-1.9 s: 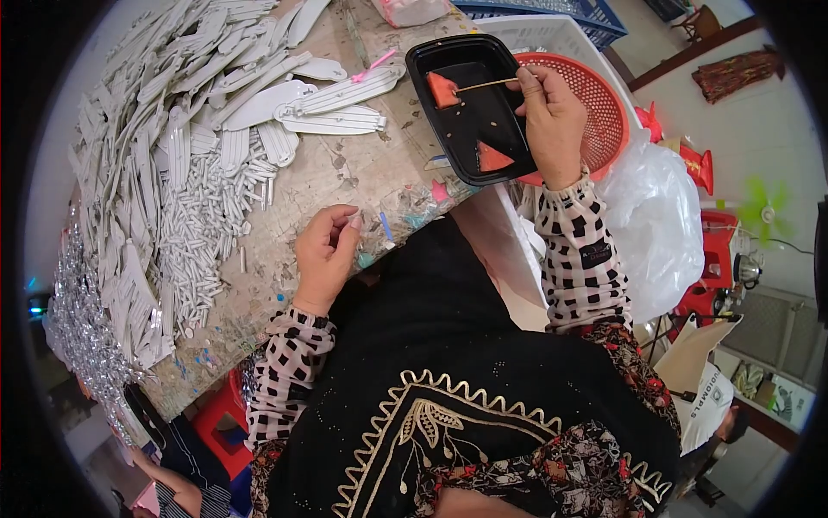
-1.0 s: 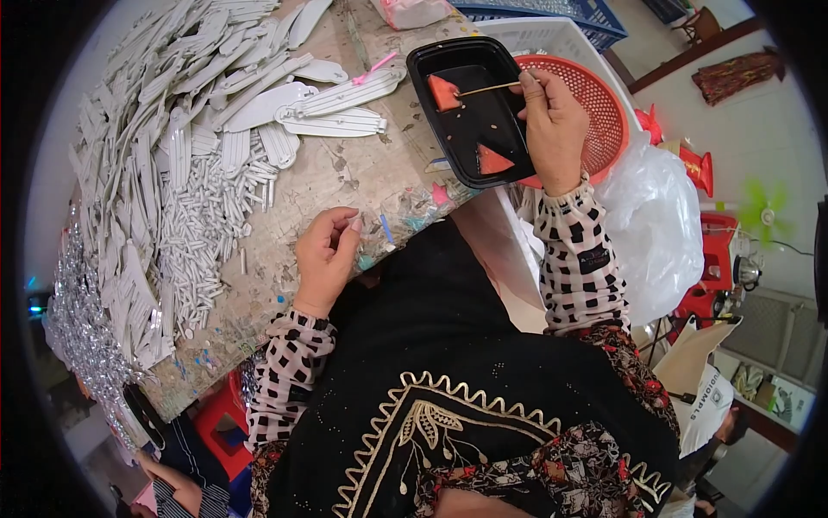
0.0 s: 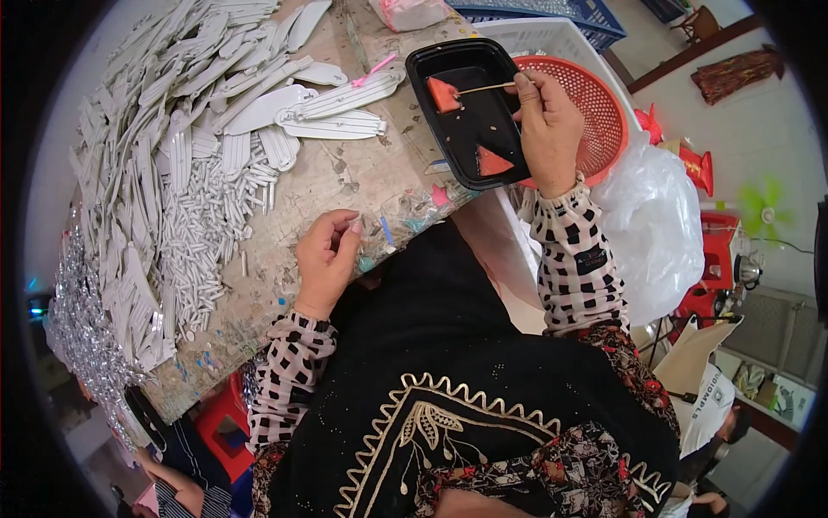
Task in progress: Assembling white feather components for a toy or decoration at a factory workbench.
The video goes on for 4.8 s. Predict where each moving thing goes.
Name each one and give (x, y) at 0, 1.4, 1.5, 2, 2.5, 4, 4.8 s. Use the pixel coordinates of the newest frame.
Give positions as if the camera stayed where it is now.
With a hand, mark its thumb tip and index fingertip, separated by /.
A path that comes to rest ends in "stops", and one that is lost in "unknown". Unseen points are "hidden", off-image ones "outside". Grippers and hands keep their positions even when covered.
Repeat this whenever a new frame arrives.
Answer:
wooden skewer: (488, 88) (487, 90) (487, 91) (487, 95) (509, 112) (519, 89) (509, 83)
triangular watermelon chunk: (492, 162) (492, 162) (492, 162) (492, 162) (492, 162) (489, 108) (475, 93)

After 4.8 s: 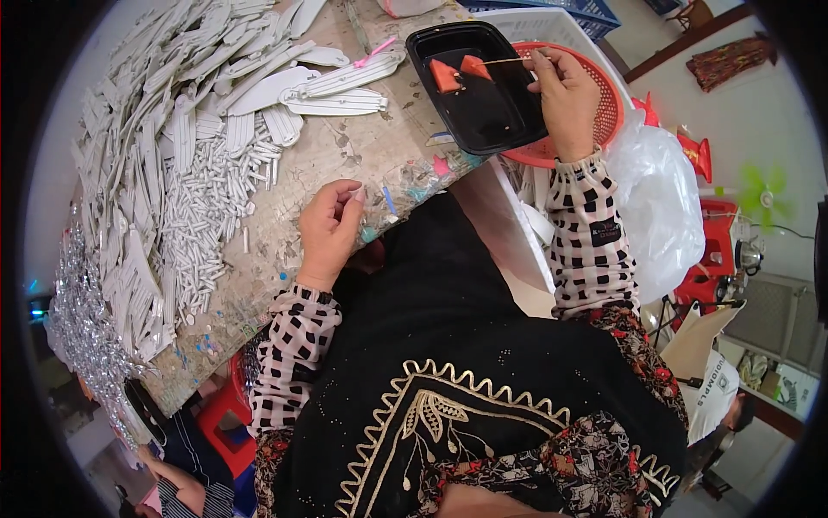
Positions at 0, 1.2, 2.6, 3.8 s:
black plastic food tray: (476, 87) (476, 87) (473, 61) (407, 118)
wooden skewer: (507, 61) (501, 53) (472, 42) (472, 42)
triangular watermelon chunk: (475, 67) (465, 55) (446, 47) (446, 47)
curved white plastic shell: (338, 104) (338, 104) (338, 104) (321, 151)
left hand: (358, 197)/(356, 186) (359, 197)/(356, 186) (353, 205)/(349, 197) (201, 370)/(198, 363)
right hand: (537, 55)/(534, 52) (529, 55)/(536, 52) (539, 81)/(534, 70) (296, 196)/(289, 179)

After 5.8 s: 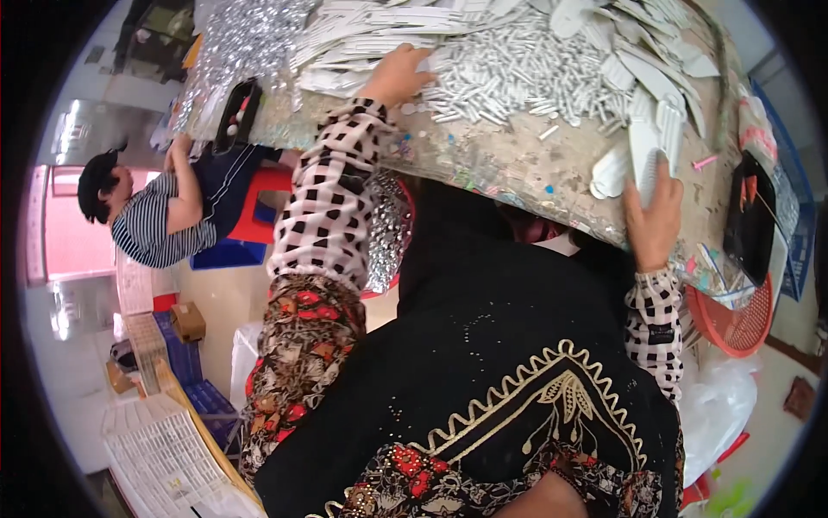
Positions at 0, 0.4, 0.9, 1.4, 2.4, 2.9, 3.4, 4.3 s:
curved white plastic shell: (644, 153) (651, 147) (682, 143) (675, 152) (661, 177) (659, 218) (617, 211) (550, 153)
ribbed white plastic strip: hidden (427, 41) (555, 99) (649, 164) (639, 171) (643, 208) (604, 199) (544, 145)
left hand: (434, 73)/(429, 51) (439, 55)/(428, 30) (544, 28)/(582, 42) (657, 114)/(662, 105) (661, 162)/(662, 128) (639, 233)/(644, 205) (611, 226)/(615, 211) (540, 166)/(531, 149)
right hand: (633, 182)/(662, 155) (641, 172)/(668, 145) (664, 170)/(688, 141) (657, 190)/(672, 147) (675, 181)/(689, 150) (675, 205)/(675, 192) (640, 189)/(636, 182) (582, 127)/(580, 119)

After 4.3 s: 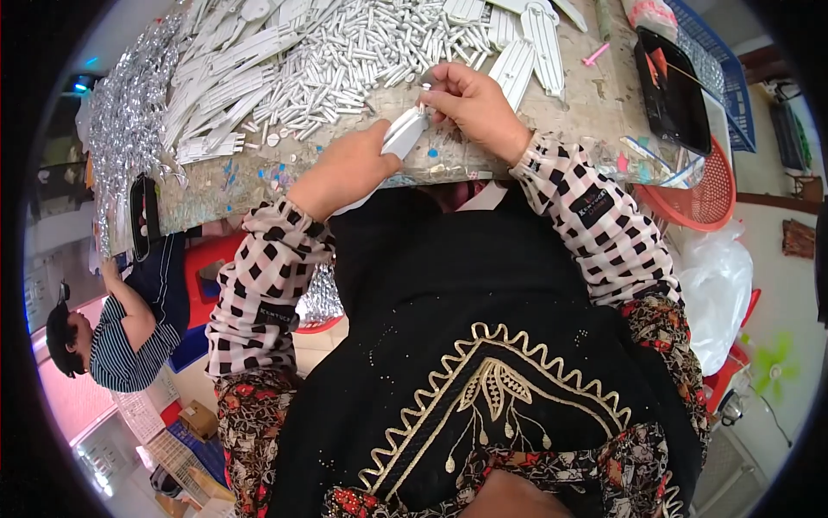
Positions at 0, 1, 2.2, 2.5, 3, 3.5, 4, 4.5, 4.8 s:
curved white plastic shell: (399, 140) (416, 133) (574, 103) (628, 105) (713, 94) (680, 105) (690, 125) (668, 217) (678, 257)
ribbed white plastic strip: (393, 132) (411, 127) (568, 105) (623, 107) (719, 100) (676, 105) (687, 126) (661, 219) (673, 255)
left hand: (394, 158)/(382, 142) (402, 154)/(394, 135) (579, 76)/(569, 63) (596, 100)/(597, 102) unknown
right hand: (425, 93)/(422, 85) (396, 50)/(404, 56) (587, 172)/(571, 159) (641, 176)/(642, 161) (699, 159)/(704, 147) (674, 166)/(680, 154) (692, 189)/(676, 175) (682, 268)/(668, 253) (672, 285)/(660, 280)

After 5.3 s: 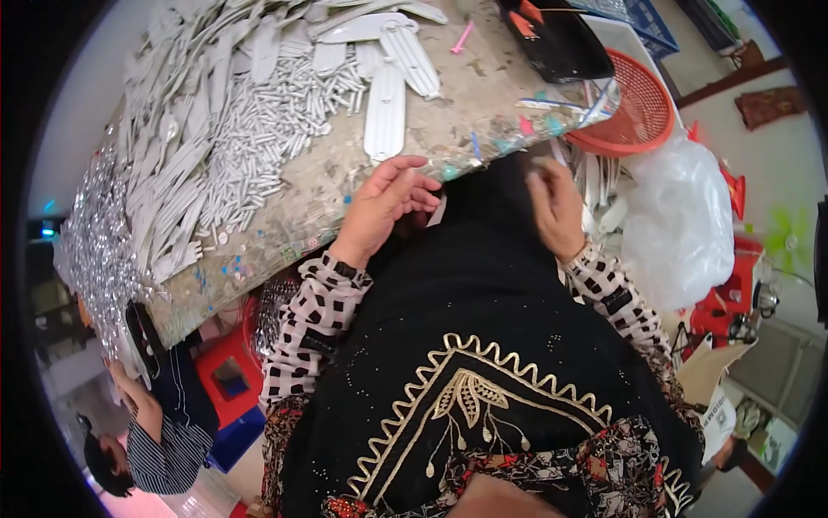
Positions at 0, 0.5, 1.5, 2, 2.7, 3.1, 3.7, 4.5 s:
curved white plastic shell: (386, 111) (382, 117) (371, 180) (389, 157) (400, 152) (361, 135) (408, 81) (415, 84)
ribbed white plastic strip: hidden hidden hidden hidden (160, 228) (302, 225) (324, 190) (324, 190)
left hand: (408, 174)/(422, 163) (347, 210)/(356, 194) (260, 230)/(267, 220) (174, 252)/(171, 249) (166, 246)/(161, 234) (288, 226)/(290, 209) (242, 226)/(242, 220) (259, 228)/(255, 218)
right hand: (537, 176)/(542, 159) (385, 86)/(391, 68) (316, 213)/(315, 225) (337, 172)/(327, 193) (335, 205)/(337, 196) (327, 201)/(320, 175) (386, 144)/(389, 129) (385, 143)/(386, 126)

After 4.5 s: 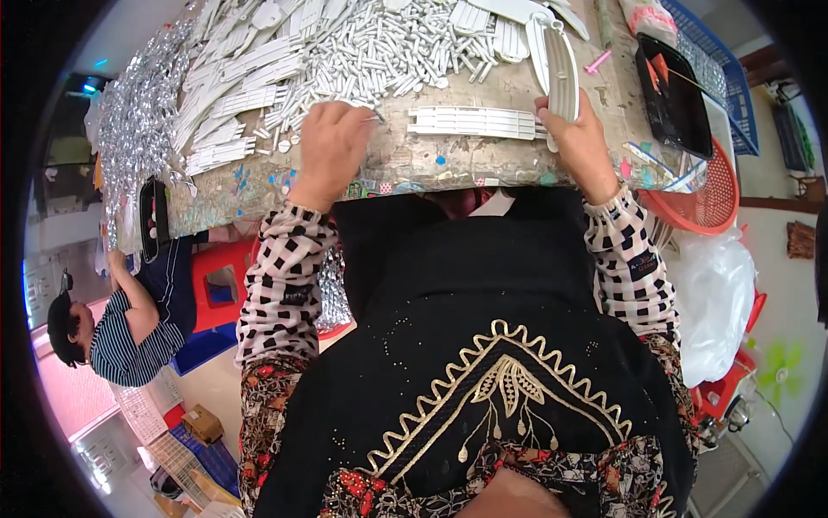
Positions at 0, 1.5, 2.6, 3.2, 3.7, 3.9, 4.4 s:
curved white plastic shell: (558, 71) (513, 128) (492, 120) (489, 134) (483, 174) (493, 176) (444, 139)
ribbed white plastic strip: (476, 122) (464, 143) (476, 151) (483, 162) (475, 157) (480, 167) (437, 130)
left hand: (371, 129)/(372, 117) (450, 76)/(458, 78) (464, 92)/(478, 72) (470, 93)/(481, 82) (509, 163)/(497, 127) (504, 190)/(496, 166) (458, 144)/(448, 138)
right hand: (544, 112)/(548, 96) (523, 126)/(499, 135) (499, 161)/(498, 111) (487, 165)/(494, 109) (522, 142)/(519, 120) (519, 154)/(518, 141) (488, 60)/(485, 48)

